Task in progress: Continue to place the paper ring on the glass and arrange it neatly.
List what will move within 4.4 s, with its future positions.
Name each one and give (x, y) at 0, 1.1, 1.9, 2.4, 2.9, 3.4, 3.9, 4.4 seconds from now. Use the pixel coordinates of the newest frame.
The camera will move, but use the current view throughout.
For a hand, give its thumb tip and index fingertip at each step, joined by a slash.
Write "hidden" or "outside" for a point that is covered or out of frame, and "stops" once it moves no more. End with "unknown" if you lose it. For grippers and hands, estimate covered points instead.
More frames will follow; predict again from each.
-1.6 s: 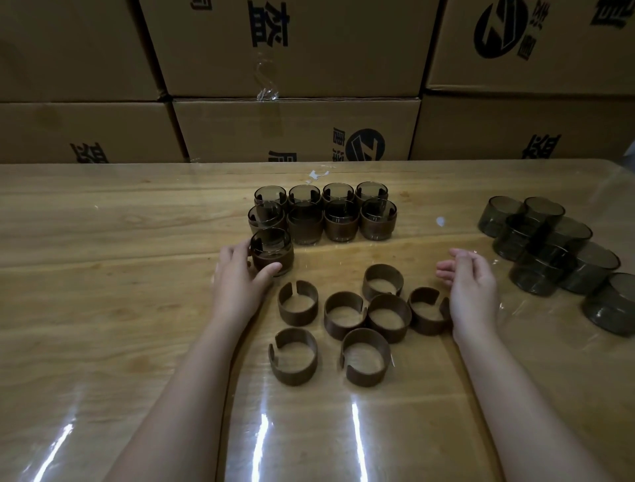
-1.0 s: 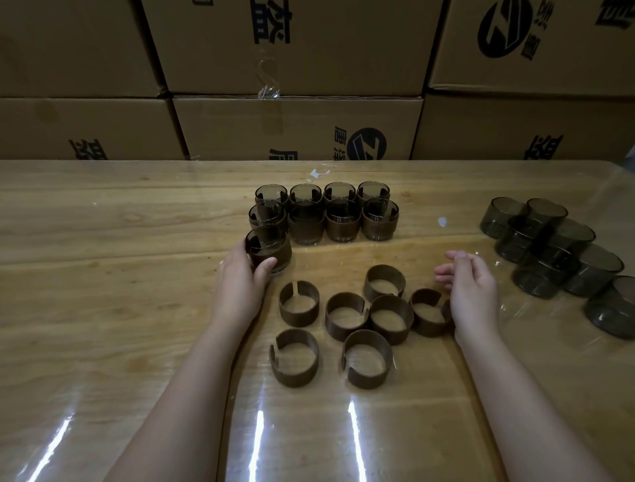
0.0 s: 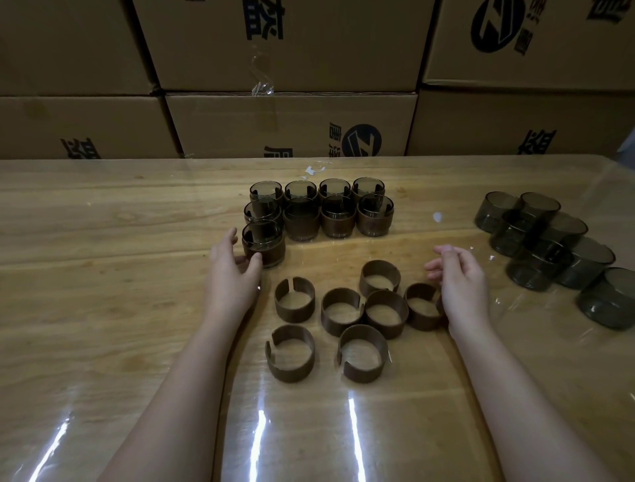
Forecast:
smoky glass cup: (536, 265) (545, 255) (334, 255) (334, 253) (332, 250) (336, 252) (348, 259) (356, 263)
left hand: (255, 253)/(232, 223) (278, 258)/(295, 260) (324, 265)/(327, 246) (336, 271)/(313, 233) (337, 270)/(308, 229) (339, 276)/(312, 230) (350, 287)/(326, 231) (354, 296)/(333, 233)
right hand: (446, 245)/(432, 248) (515, 267)/(511, 265) (348, 273)/(360, 250) (363, 276)/(356, 246) (366, 274)/(353, 251) (370, 270)/(360, 242) (357, 270)/(364, 226) (359, 269)/(369, 228)

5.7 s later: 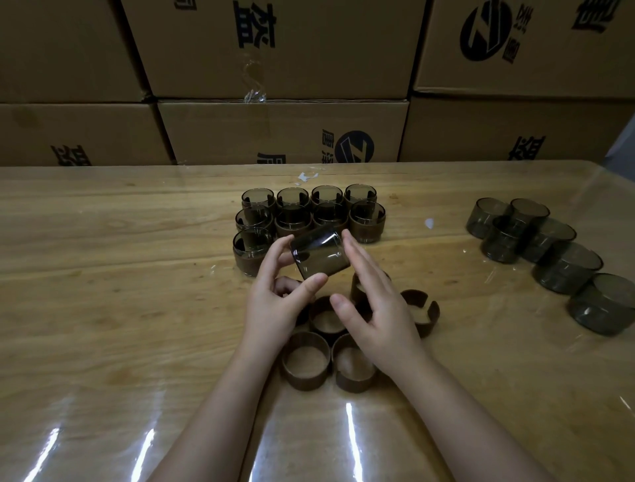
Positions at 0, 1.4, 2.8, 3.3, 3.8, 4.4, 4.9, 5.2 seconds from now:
smoky glass cup: (320, 252) (350, 260) (329, 286) (320, 287) (330, 301) (338, 292) (329, 282) (339, 276)
left hand: (323, 279)/(296, 235) (328, 279)/(331, 249) (329, 278)/(327, 244) (306, 263)/(322, 257) (324, 270)/(339, 274) (345, 290)/(340, 259) (318, 265)/(345, 273) (323, 263)/(335, 251)
right hand: (332, 290)/(346, 233) (342, 282)/(370, 235) (334, 293)/(338, 251) (316, 313)/(311, 276) (316, 312)/(327, 271) (365, 271)/(340, 275) (324, 295)/(333, 247) (333, 290)/(345, 247)

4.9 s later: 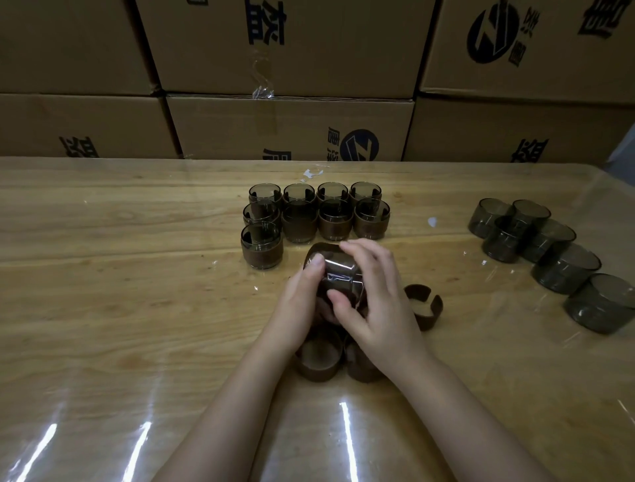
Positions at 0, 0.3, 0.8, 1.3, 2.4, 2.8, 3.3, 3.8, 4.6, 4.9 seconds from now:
smoky glass cup: (336, 274) (346, 269) (340, 278) (354, 283) (290, 241) (307, 256) (328, 267) (343, 271) (336, 269) (342, 273)
brown paper ring: hidden hidden hidden hidden (388, 258) (388, 253) (371, 266) (365, 276) (343, 281) (344, 281)
left hand: (327, 257)/(351, 266) (331, 256)/(342, 245) (328, 257)/(339, 237) (352, 273)/(358, 255) (266, 230)/(295, 227) (310, 251)/(311, 233) (353, 279)/(331, 236) (355, 273)/(344, 250) (340, 271)/(334, 246) (342, 271)/(334, 242)
right hand: (332, 287)/(341, 241) (340, 283)/(353, 241) (335, 289)/(339, 246) (360, 270)/(348, 254) (404, 277)/(395, 257) (399, 249)/(392, 235) (388, 243)/(371, 253) (368, 256)/(366, 248) (362, 259)/(332, 250) (365, 252)/(332, 256)

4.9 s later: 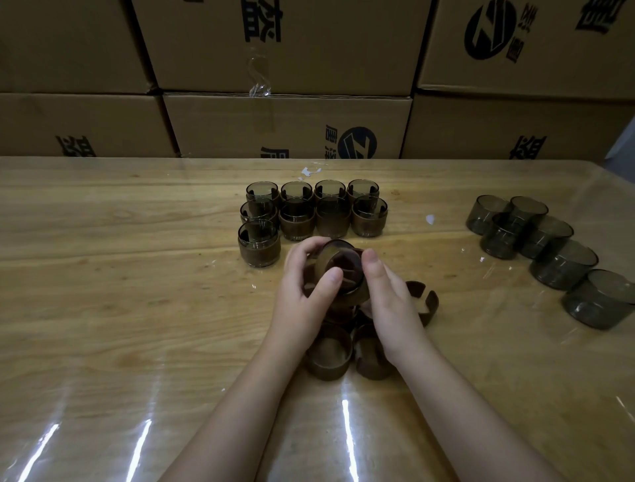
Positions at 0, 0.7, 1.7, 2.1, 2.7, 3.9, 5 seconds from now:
smoky glass cup: (338, 270) (344, 272) (347, 273) (347, 271) (327, 261) (337, 254) (356, 251)
brown paper ring: (340, 278) (343, 276) (345, 276) (345, 275) (326, 275) (337, 268) (356, 254)
left hand: (339, 268)/(331, 239) (342, 270)/(337, 244) (345, 270)/(341, 244) (342, 267)/(341, 243) (291, 238)/(326, 237) (309, 245)/(338, 247) (339, 265)/(332, 230)
right hand: (361, 249)/(329, 253) (378, 252)/(342, 256) (378, 247)/(345, 257) (377, 248)/(346, 248) (352, 254)/(340, 250) (364, 252)/(359, 231) (369, 246)/(367, 217)

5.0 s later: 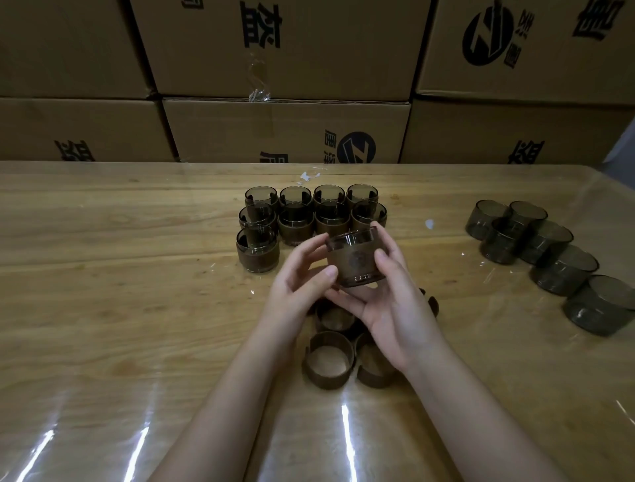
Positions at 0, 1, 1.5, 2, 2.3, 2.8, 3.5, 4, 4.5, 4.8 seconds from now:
brown paper ring: (355, 260) (345, 264) (345, 264) (346, 263) (346, 263) (347, 264) (348, 261) (342, 262) (337, 258) (339, 265)
left hand: (338, 271)/(331, 236) (327, 264)/(329, 234) (327, 264)/(329, 234) (330, 263)/(332, 234) (329, 261)/(333, 236) (331, 262)/(333, 235) (333, 262)/(329, 241) (342, 282)/(322, 228) (310, 264)/(305, 246) (324, 283)/(313, 263)
right hand: (368, 252)/(366, 223) (356, 260)/(356, 226) (358, 260)/(356, 227) (361, 258)/(358, 227) (360, 258)/(358, 226) (360, 256)/(357, 226) (363, 265)/(359, 238) (340, 275)/(353, 238) (349, 276)/(356, 268) (353, 273)/(360, 265)

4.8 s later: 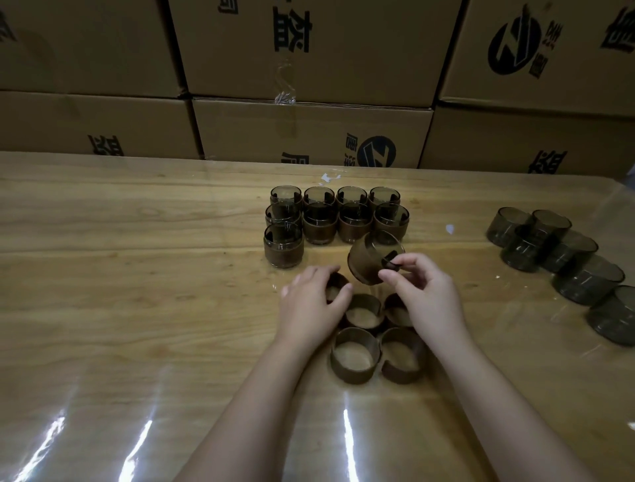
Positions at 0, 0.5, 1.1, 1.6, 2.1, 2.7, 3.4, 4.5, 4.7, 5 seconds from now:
smoky glass cup: (375, 258) (333, 248) (320, 243) (320, 244) (321, 245) (327, 240) stops
brown paper ring: (369, 262) (330, 254) (318, 250) (318, 251) (319, 251) (328, 246) stops
smoky glass cup: (525, 247) (525, 247) (525, 247) (525, 247) (525, 247) (525, 247) (525, 247) (352, 261) (350, 260) (359, 266)
left hand: (349, 280)/(337, 261) (346, 282)/(342, 269) (344, 284)/(338, 269) (330, 274)/(310, 266) (316, 275)/(277, 243) (338, 274)/(345, 272) (359, 286)/(372, 291) (363, 276)/(344, 246) (356, 273)/(339, 242) (369, 281)/(347, 245)
right hand: (379, 272)/(387, 264) (337, 255)/(341, 249) (326, 250)/(328, 243) (326, 249)/(327, 239) (326, 249)/(329, 238) (446, 241)/(427, 238) (502, 267)/(498, 246) (384, 273)/(367, 275) (383, 286)/(389, 254) (377, 289)/(380, 250)

